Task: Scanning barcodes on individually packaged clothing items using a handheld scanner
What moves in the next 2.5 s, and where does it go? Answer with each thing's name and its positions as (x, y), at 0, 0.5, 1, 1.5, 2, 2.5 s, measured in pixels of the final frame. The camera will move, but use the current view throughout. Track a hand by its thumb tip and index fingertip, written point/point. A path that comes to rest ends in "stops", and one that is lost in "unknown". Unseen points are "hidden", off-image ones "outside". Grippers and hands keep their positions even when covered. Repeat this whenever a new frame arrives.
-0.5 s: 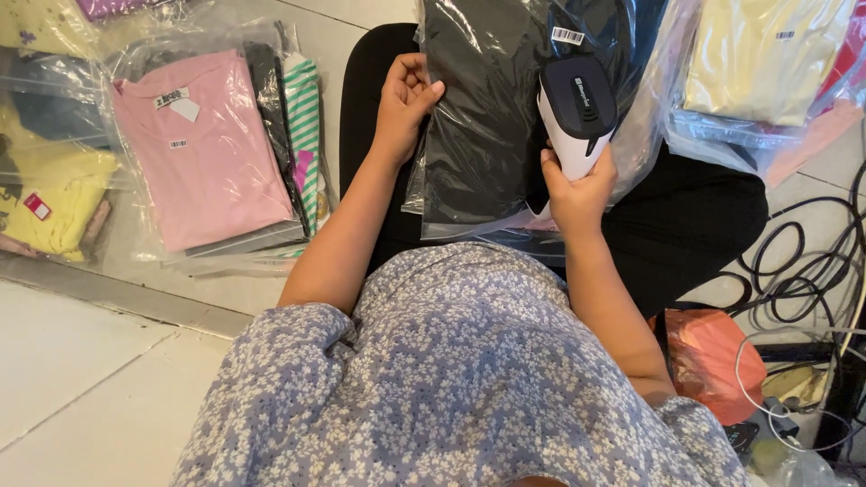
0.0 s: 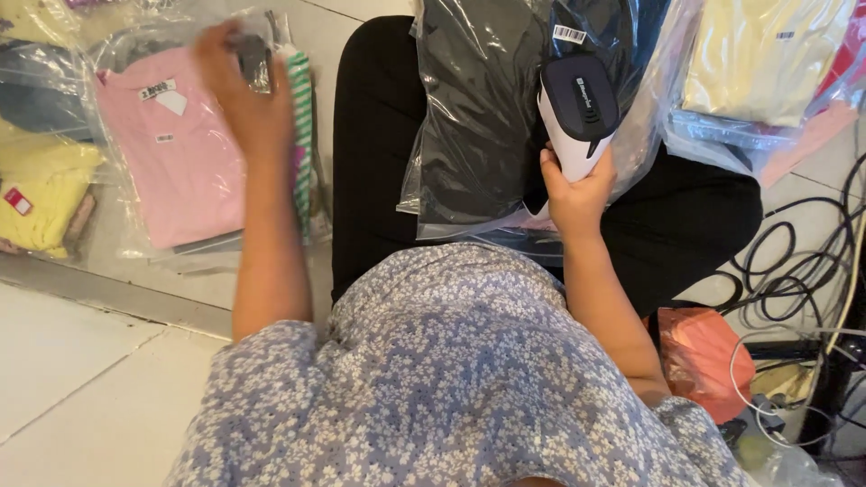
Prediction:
black and white handheld barcode scanner: (578, 114) (574, 113) (578, 111) (615, 133) (782, 185) (683, 159)
pink shirt in clear plastic bag: (181, 146) (181, 146) (177, 137) (334, 118) (536, 79) (558, 98)
left hand: (281, 65)/(241, 23) (254, 141)/(182, 107) (197, 123)/(193, 109) (270, 82)/(290, 45) (593, 160)/(607, 88) (494, 94)/(492, 37)
right hand: (548, 157)/(567, 135) (545, 155)/(562, 135) (546, 155)/(565, 134) (588, 170)/(604, 124) (738, 226)/(751, 181) (633, 199)/(661, 158)

